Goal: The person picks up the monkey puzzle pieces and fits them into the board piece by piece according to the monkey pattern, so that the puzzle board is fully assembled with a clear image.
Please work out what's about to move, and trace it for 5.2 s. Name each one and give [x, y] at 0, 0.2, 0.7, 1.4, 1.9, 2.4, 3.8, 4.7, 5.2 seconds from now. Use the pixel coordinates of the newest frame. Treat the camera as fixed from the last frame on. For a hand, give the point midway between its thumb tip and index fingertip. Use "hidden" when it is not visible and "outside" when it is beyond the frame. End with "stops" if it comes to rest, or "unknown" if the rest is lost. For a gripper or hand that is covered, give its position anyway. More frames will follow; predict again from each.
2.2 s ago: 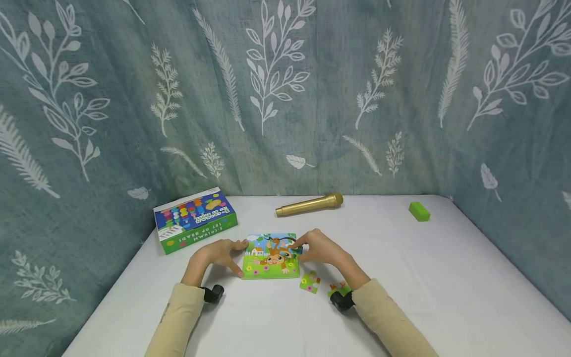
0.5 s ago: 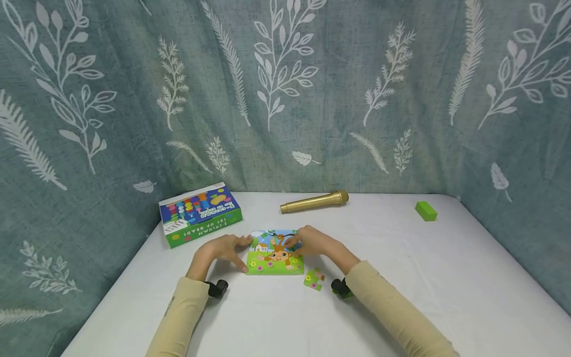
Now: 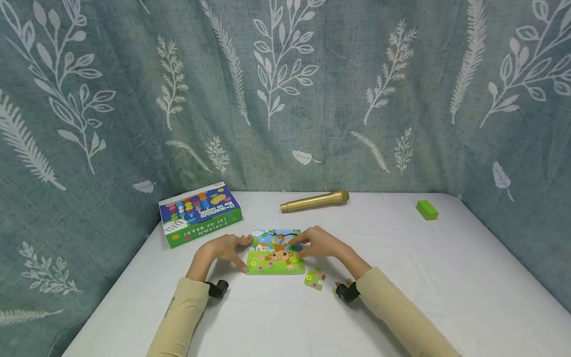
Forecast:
green jigsaw piece with yellow and pink flowers: [315, 280] [315, 280] [315, 280] [313, 279] [308, 269] [286, 264] [258, 262] stops
right hand: [298, 248] [304, 251] [321, 269] [320, 277] [313, 269] [291, 265] [268, 260] [269, 260] [281, 258]

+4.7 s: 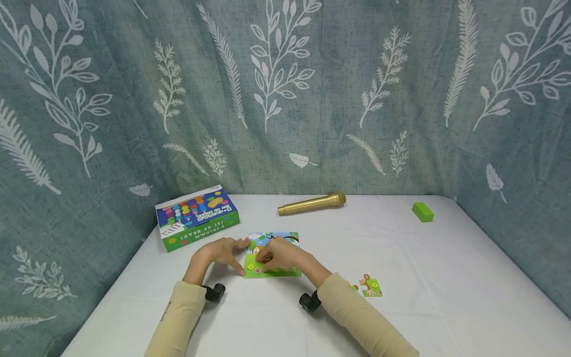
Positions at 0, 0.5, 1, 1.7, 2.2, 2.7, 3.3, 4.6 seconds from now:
green jigsaw piece with pink flower: [352, 289] [352, 289] [352, 289] [352, 289] [345, 292] [340, 287] [314, 274] [275, 264]
right hand: [267, 262] [278, 261] [305, 263] [343, 278] [353, 289] [350, 284] [325, 271] [284, 261]

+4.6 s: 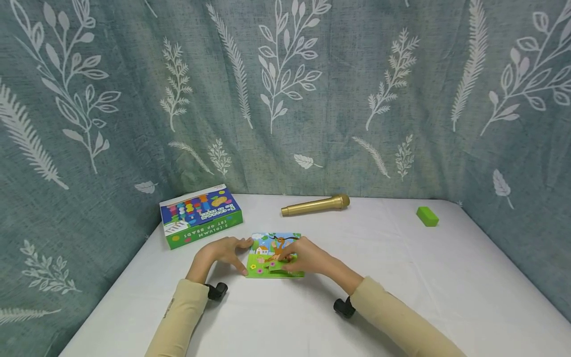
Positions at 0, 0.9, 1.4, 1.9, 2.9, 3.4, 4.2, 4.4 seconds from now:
green jigsaw piece with monkey ear and paw: [374, 292] [374, 292] [374, 292] [374, 292] [374, 292] [374, 289] [348, 275] [342, 271]
right hand: [287, 262] [286, 267] [298, 265] [319, 268] [371, 283] [373, 287] [349, 272] [344, 270]

